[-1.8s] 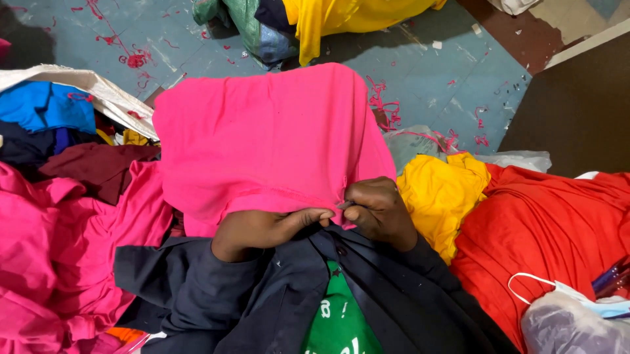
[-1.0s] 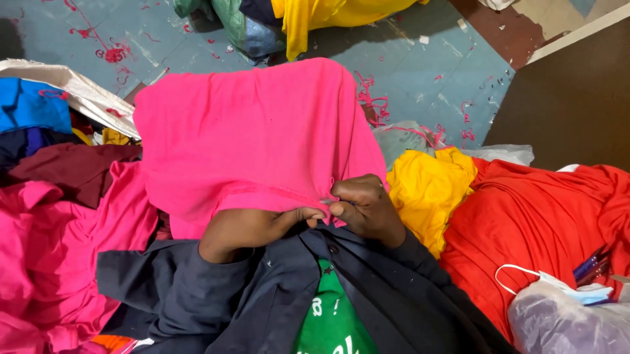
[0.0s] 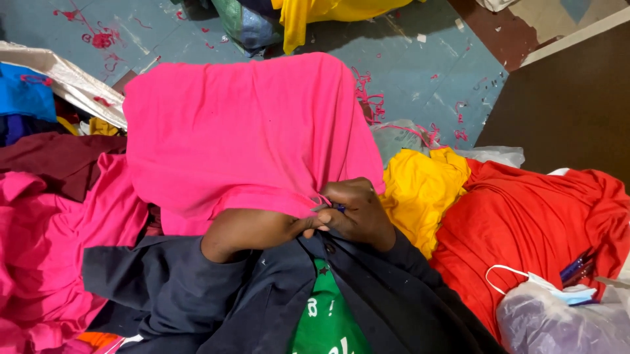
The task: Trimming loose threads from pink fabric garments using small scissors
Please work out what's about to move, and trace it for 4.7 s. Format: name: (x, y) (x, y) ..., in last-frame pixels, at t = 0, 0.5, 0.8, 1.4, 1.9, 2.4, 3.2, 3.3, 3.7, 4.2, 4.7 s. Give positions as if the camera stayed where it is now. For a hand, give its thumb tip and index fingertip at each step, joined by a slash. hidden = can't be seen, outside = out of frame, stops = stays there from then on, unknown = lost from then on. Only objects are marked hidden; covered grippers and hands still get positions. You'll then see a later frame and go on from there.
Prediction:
pink T-shirt: (248, 133) (249, 132) (254, 135) (250, 137) (252, 142) (247, 141) (259, 133) (260, 137) (262, 142) (261, 141) (256, 140)
small blue thread snips: (331, 206) (345, 203) (372, 194) (348, 209) (339, 217) (336, 211) (350, 206) (367, 205) (377, 204) (340, 204) (330, 202)
left hand: (331, 222)/(317, 234) (326, 207)/(322, 217) (311, 189)/(310, 197) (304, 219)/(303, 231) (313, 226)/(307, 236) (307, 224)/(301, 236) (322, 202)/(316, 222) (311, 188)/(301, 218) (300, 212)/(299, 226) (298, 222)/(300, 230) (300, 223)/(303, 232)
right hand: (323, 214)/(332, 217) (324, 215)/(337, 207) (354, 188)/(368, 198) (342, 222)/(343, 213) (336, 230)/(342, 221) (330, 224)/(341, 218) (329, 216)/(340, 203) (346, 203)/(348, 206) (351, 203)/(361, 207) (334, 219)/(329, 205) (329, 216)/(327, 210)

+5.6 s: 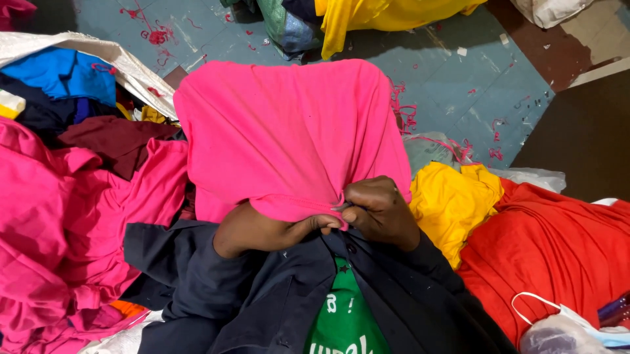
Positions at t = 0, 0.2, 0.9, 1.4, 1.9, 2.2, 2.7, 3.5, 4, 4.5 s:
small blue thread snips: (345, 206) (343, 207) (333, 206) (377, 209) (382, 199) (377, 184) (344, 197) (330, 195) (323, 193) (324, 192)
left hand: (334, 224)/(326, 236) (335, 223)/(324, 238) (339, 225)/(315, 238) (326, 183)/(322, 192) (294, 193)/(299, 205) (300, 200)/(307, 204) (294, 205)/(305, 209) (307, 211)/(308, 220) (310, 212)/(303, 225) (316, 213)/(302, 226)
right hand: (346, 213)/(354, 216) (343, 217)/(352, 216) (335, 213)/(344, 218) (352, 208)/(357, 211) (357, 200)/(369, 202) (368, 205)/(359, 177) (335, 209)/(332, 195) (330, 200)/(335, 205) (326, 198)/(332, 205) (322, 196)/(333, 205)

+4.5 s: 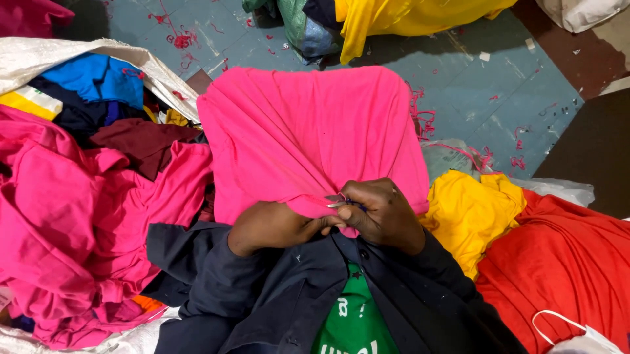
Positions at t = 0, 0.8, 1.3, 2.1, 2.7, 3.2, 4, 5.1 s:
pink T-shirt: (313, 142) (312, 140) (314, 145) (298, 149) (294, 147) (304, 146) stops
small blue thread snips: (344, 202) (337, 197) (377, 214) (397, 195) (403, 185) (394, 202) (394, 201) (340, 204)
left hand: (334, 222)/(320, 235) (340, 223)/(316, 235) (312, 194)/(315, 223) (258, 181)/(254, 197) (268, 166)/(268, 171) (323, 143)/(328, 190) (310, 215)/(308, 214) (302, 212)/(295, 231)
right hand: (342, 207)/(351, 215) (340, 198)/(348, 213) (356, 211)/(362, 220) (379, 188)/(380, 202) (384, 178)/(391, 195) (369, 195)/(377, 204) (377, 213)/(373, 194) (330, 218)/(329, 205)

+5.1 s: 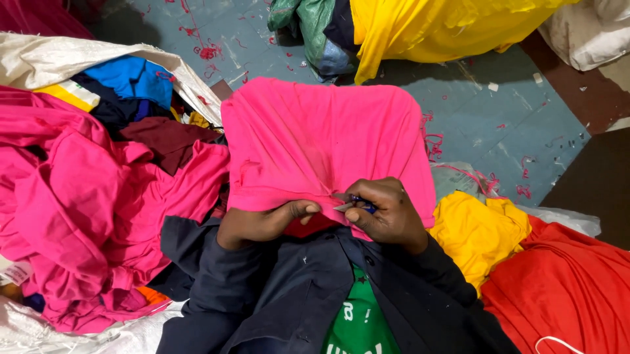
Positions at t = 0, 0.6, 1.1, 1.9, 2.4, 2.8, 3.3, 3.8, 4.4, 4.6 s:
small blue thread snips: (354, 203) (353, 207) (345, 203) (339, 203) (335, 202) (332, 202) (333, 199) (378, 200) (354, 194) (351, 194)
left hand: (316, 210)/(307, 228) (322, 211)/(310, 228) (332, 220)/(317, 237) (336, 222)/(321, 239) (338, 225)/(329, 235) (341, 225)/(324, 241) (340, 224)/(326, 241) (317, 180)/(323, 188) (318, 201)/(324, 209) (321, 201)/(326, 211)
right hand: (345, 213)/(343, 204) (343, 220)/(338, 209) (342, 209)/(344, 212) (338, 208)/(342, 212) (335, 208)/(342, 213) (332, 207)/(342, 214) (331, 208)/(341, 211) (355, 204)/(363, 207) (343, 201)/(346, 199) (344, 198)/(347, 203)

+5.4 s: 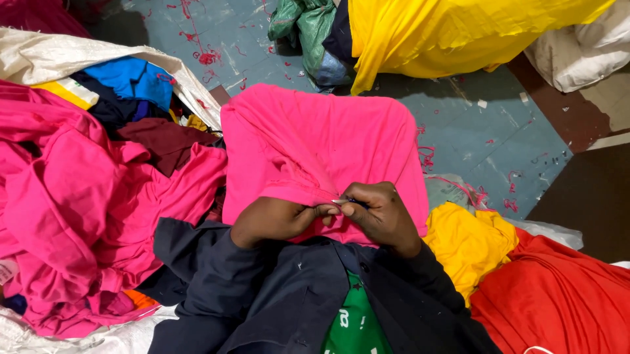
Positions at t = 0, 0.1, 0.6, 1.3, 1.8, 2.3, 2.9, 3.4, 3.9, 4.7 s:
small blue thread snips: (345, 201) (344, 199) (339, 200) (341, 203) (341, 203) (335, 202) (359, 180) (407, 151) (416, 152) (346, 202)
left hand: (326, 211)/(323, 225) (327, 210)/(323, 225) (332, 215)/(323, 231) (329, 218)/(313, 225) (326, 218)/(313, 224) (329, 220)/(316, 225) (329, 202)/(316, 213) (327, 201)/(321, 205) (329, 203)/(328, 199) (334, 199)/(339, 183)
right hand: (338, 203)/(344, 212) (338, 200)/(344, 212) (337, 203)/(343, 213) (330, 206)/(337, 213) (331, 208)/(337, 215) (335, 205)/(342, 218) (336, 179)/(330, 153) (382, 147)/(380, 152) (394, 151)/(396, 148) (328, 207)/(324, 177)

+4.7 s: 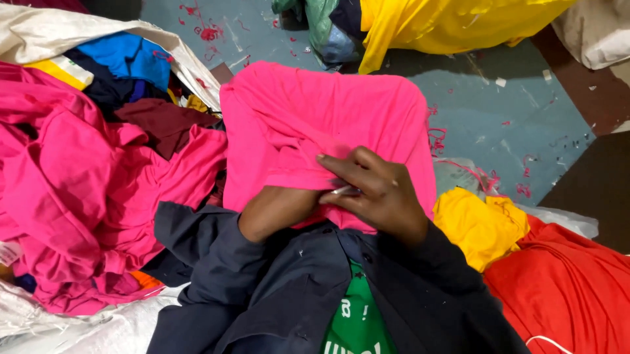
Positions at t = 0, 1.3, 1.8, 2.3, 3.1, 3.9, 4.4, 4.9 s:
pink T-shirt: (325, 138) hidden outside outside (334, 149) (334, 154) (328, 148) (314, 147)
small blue thread snips: (346, 191) hidden hidden outside (495, 226) (486, 223) (474, 237) (464, 213)

